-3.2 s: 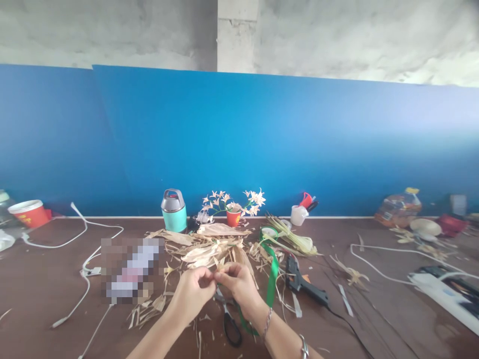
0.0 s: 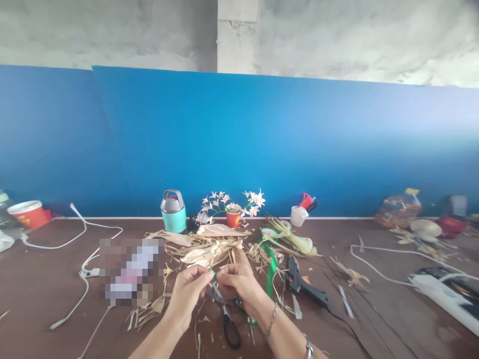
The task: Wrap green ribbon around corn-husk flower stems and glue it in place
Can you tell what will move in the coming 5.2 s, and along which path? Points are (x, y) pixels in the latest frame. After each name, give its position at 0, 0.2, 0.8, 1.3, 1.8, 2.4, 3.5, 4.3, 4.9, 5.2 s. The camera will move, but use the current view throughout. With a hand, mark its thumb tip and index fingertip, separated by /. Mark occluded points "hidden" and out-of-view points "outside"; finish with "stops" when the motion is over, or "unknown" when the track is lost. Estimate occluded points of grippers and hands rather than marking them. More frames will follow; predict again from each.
corn-husk flower with thin stem: (211, 265) (213, 265) (220, 268) (218, 270) (219, 268) (213, 266) (214, 267) (215, 268) (220, 267) (220, 267)
green satin ribbon: (269, 284) (269, 284) (269, 288) (271, 288) (270, 289) (271, 285) (271, 284) (270, 282) (260, 309) (252, 327)
left hand: (214, 272)/(210, 285) (216, 272)/(211, 283) (223, 287)/(215, 290) (218, 288)/(214, 293) (211, 283)/(209, 295) (217, 274)/(213, 284) (214, 279)/(214, 288) (220, 278)/(215, 288) (223, 283)/(218, 284) (219, 272)/(219, 281)

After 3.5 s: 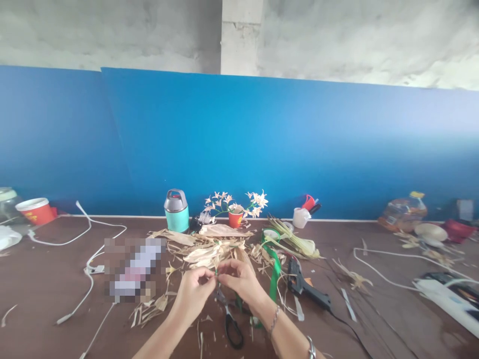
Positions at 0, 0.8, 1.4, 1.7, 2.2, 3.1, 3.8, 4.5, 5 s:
green satin ribbon: (273, 285) (272, 282) (263, 310) (254, 327) (248, 330) (272, 287) stops
left hand: (216, 278)/(216, 288) (222, 278)/(218, 288) (225, 283)/(220, 284) (221, 272)/(221, 281) (224, 281)/(220, 288) (224, 277)/(219, 284) (221, 276)/(213, 282) (223, 278)/(214, 282) (226, 285)/(218, 291)

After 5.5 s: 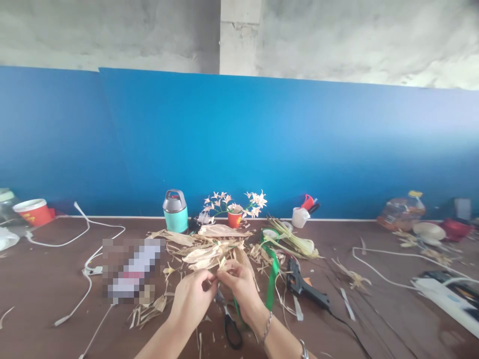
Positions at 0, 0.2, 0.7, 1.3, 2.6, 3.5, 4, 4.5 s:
corn-husk flower with thin stem: (222, 267) (219, 267) (213, 267) (208, 261) (205, 254) (230, 321) (236, 331) (228, 316)
green satin ribbon: (270, 289) (271, 289) (270, 282) (263, 294) (261, 290) (243, 311) (239, 312) (238, 308)
black-handled scissors: (229, 321) (229, 321) (229, 321) (225, 311) (243, 322) (233, 339) stops
left hand: (213, 280)/(215, 287) (214, 277)/(215, 286) (216, 275)/(213, 286) (213, 269)/(211, 278) (210, 262)/(209, 272) (218, 294)/(229, 300) (229, 302)/(234, 308) (218, 290)/(230, 290)
right hand: (217, 271)/(223, 273) (217, 275)/(220, 273) (221, 278)/(221, 279) (240, 330)/(233, 311) (236, 328)/(236, 310) (233, 280)/(225, 285) (232, 299)/(229, 303) (232, 287)/(232, 291)

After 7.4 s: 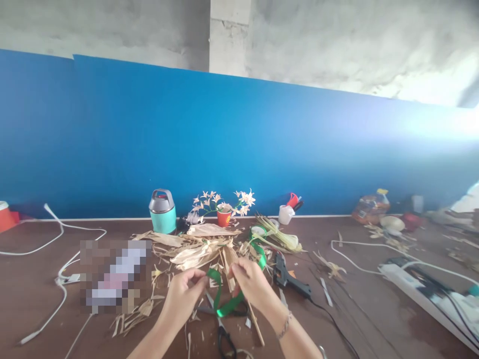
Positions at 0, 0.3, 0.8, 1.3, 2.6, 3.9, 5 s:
black hot glue gun: (287, 279) (282, 273) (294, 251) (232, 281) stops
right hand: (233, 264)/(232, 277) (296, 281)/(290, 275) (290, 262)/(288, 256) (230, 285)/(236, 291) (232, 285)/(239, 293) stops

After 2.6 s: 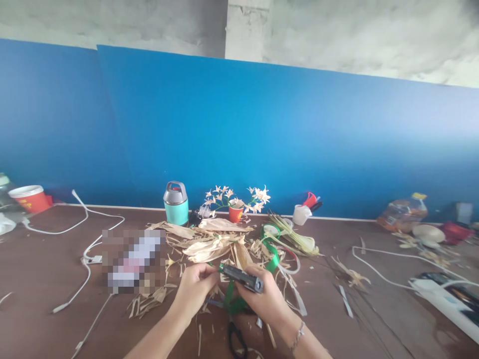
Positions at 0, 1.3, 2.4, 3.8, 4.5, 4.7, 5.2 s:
black hot glue gun: (242, 278) (243, 279) (242, 279) (255, 284) (246, 282) stops
right hand: (242, 283)/(249, 291) (244, 285)/(251, 291) (245, 285)/(251, 290) (252, 287)/(259, 295) (244, 285)/(252, 293) stops

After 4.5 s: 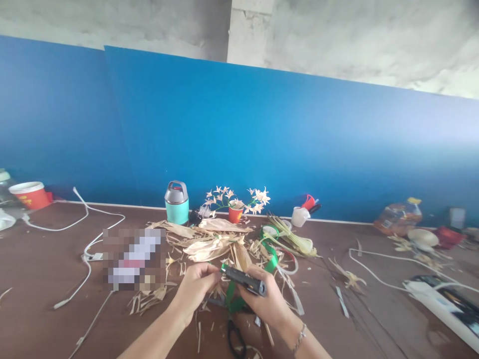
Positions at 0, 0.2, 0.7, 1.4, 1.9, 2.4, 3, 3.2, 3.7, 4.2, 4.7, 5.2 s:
green satin ribbon: (235, 303) (235, 304) (236, 303) (240, 302) (253, 298) (253, 296) (244, 305) (268, 274) (268, 275) (270, 279) stops
black hot glue gun: (245, 281) (245, 282) (246, 280) (252, 277) (293, 260) (297, 270) (304, 287) stops
left hand: (225, 271)/(222, 280) (226, 272)/(223, 281) (226, 272)/(223, 280) (220, 276)/(222, 282) (220, 273)/(220, 280) (224, 275)/(223, 281) (222, 272)/(225, 276) (220, 271)/(224, 278) (220, 271)/(224, 279) (221, 273)/(223, 276) (221, 274)/(223, 281) (216, 272)/(218, 279)
right hand: (244, 285)/(251, 293) (244, 285)/(252, 293) (246, 285)/(252, 292) (252, 279)/(255, 286) (295, 274)/(292, 260) (285, 268)/(275, 259) (228, 274)/(227, 278) (225, 272)/(225, 279) (225, 271)/(225, 279) stops

